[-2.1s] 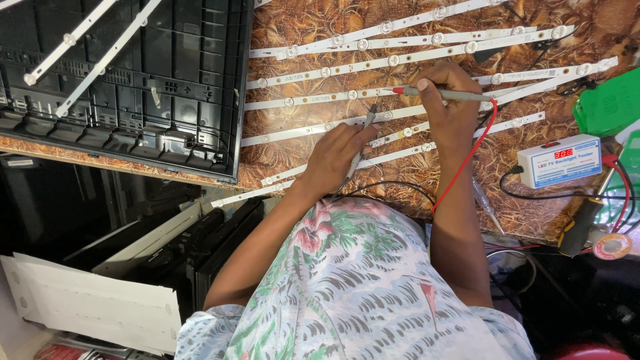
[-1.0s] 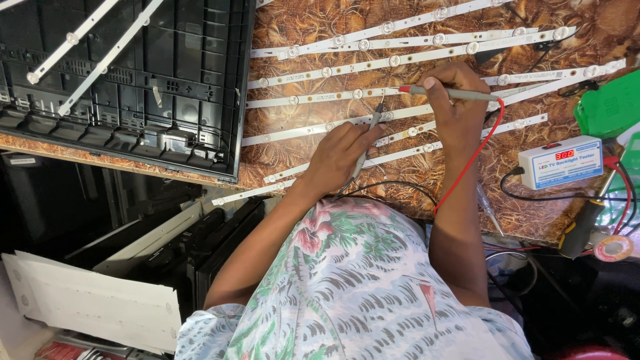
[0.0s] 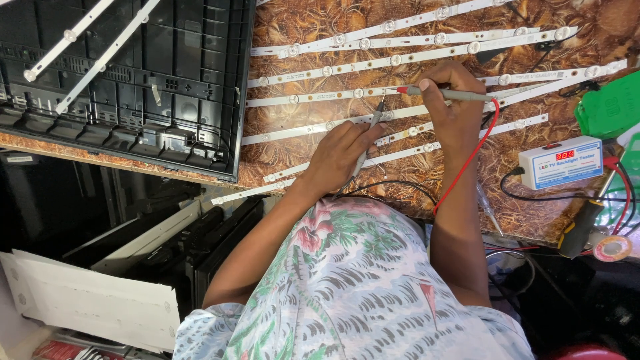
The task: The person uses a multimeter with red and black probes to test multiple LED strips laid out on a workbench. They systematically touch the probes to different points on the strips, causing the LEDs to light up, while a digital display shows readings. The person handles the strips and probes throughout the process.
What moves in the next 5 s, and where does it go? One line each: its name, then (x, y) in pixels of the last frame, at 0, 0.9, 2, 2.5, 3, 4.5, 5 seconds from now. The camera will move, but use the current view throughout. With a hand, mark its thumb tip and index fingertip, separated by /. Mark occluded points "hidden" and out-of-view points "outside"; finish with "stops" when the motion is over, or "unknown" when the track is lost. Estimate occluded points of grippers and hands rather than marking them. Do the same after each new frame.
grey test probe with red tip and red lead: (442, 94) (442, 95) (442, 91) (441, 97) (371, 140) stops
grey test probe with black tip and black lead: (369, 136) (369, 136) (364, 143) (290, 167) (270, 153) stops
left hand: (370, 144)/(381, 128) (370, 144)/(381, 128) (370, 156)/(380, 134) (302, 173)/(303, 151) (273, 157)/(275, 136) stops
right hand: (422, 77)/(422, 87) (423, 77)/(418, 86) (427, 72)/(426, 83) (427, 79)/(424, 81) (361, 126)/(364, 127) stops

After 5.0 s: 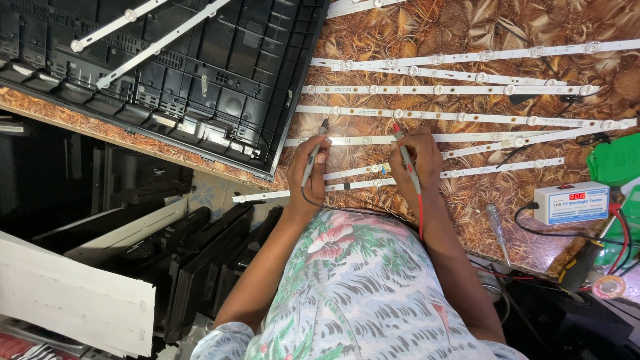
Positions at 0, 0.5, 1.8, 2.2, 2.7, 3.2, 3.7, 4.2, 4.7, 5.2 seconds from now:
grey test probe with red tip and red lead: (406, 156) (406, 156) (366, 175) (369, 179) (341, 157) (317, 160) (317, 158) stops
grey test probe with black tip and black lead: (314, 153) (314, 153) (369, 188) (381, 190) (496, 193) (415, 157) (407, 158) stops
left hand: (317, 155)/(323, 137) (317, 155)/(323, 137) (373, 207)/(391, 188) (385, 210)/(396, 194) (348, 183)/(362, 174) (329, 167)/(320, 169) (324, 165)/(320, 164) stops
right hand: (399, 141)/(401, 143) (399, 140)/(402, 141) (370, 189)/(367, 158) (395, 189)/(375, 168) (484, 183)/(475, 155) (405, 141)/(411, 140) (397, 142)/(403, 143) stops

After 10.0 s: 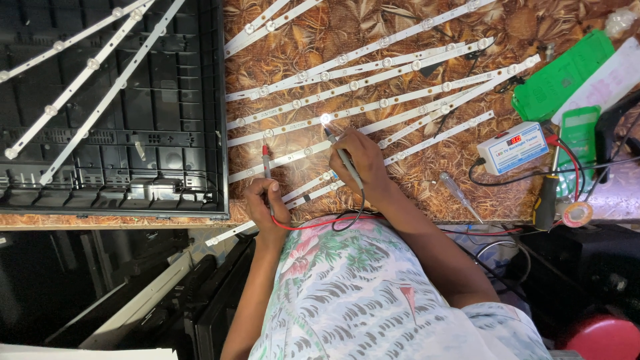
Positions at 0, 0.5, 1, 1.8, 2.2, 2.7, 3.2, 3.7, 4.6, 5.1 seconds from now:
grey test probe with red tip and red lead: (268, 175) (267, 175) (267, 175) (267, 175) (267, 175) (267, 175) (298, 164) (304, 164) (304, 164) (308, 161)
grey test probe with black tip and black lead: (347, 161) (345, 160) (347, 160) (346, 160) (346, 160) (348, 159) (381, 155) (399, 148) stops
left hand: (270, 182)/(271, 184) (272, 182)/(272, 183) (272, 182)/(273, 183) (273, 182)/(273, 183) (273, 182)/(273, 184) (272, 182)/(271, 182) (302, 178)/(302, 176) (307, 176)/(308, 173) (305, 175)/(306, 174) (311, 171)/(310, 170)
right hand: (329, 152)/(330, 155) (329, 153)/(329, 157) (335, 148)/(335, 151) (336, 146)/(336, 150) (335, 147)/(336, 150) (336, 148)/(338, 151) (368, 138)/(372, 140) (390, 127)/(393, 132) stops

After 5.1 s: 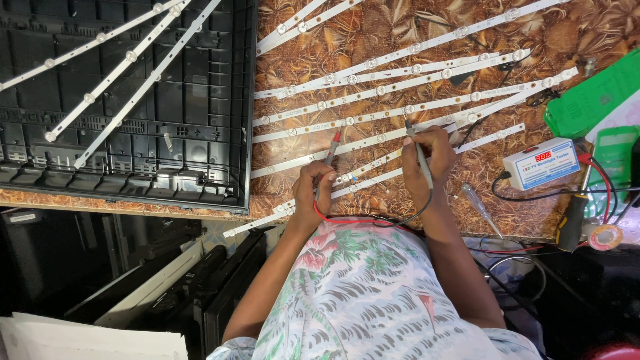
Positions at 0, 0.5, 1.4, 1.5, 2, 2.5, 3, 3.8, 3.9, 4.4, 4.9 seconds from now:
grey test probe with black tip and black lead: (421, 156) (421, 156) (421, 155) (421, 155) (421, 156) (420, 156) (420, 156) (403, 157) stops
right hand: (414, 134)/(415, 140) (413, 134)/(415, 139) (412, 134)/(414, 140) (413, 134)/(415, 140) (413, 134)/(415, 140) (414, 132)/(415, 139) (412, 134)/(414, 140) (390, 141)/(395, 141) stops

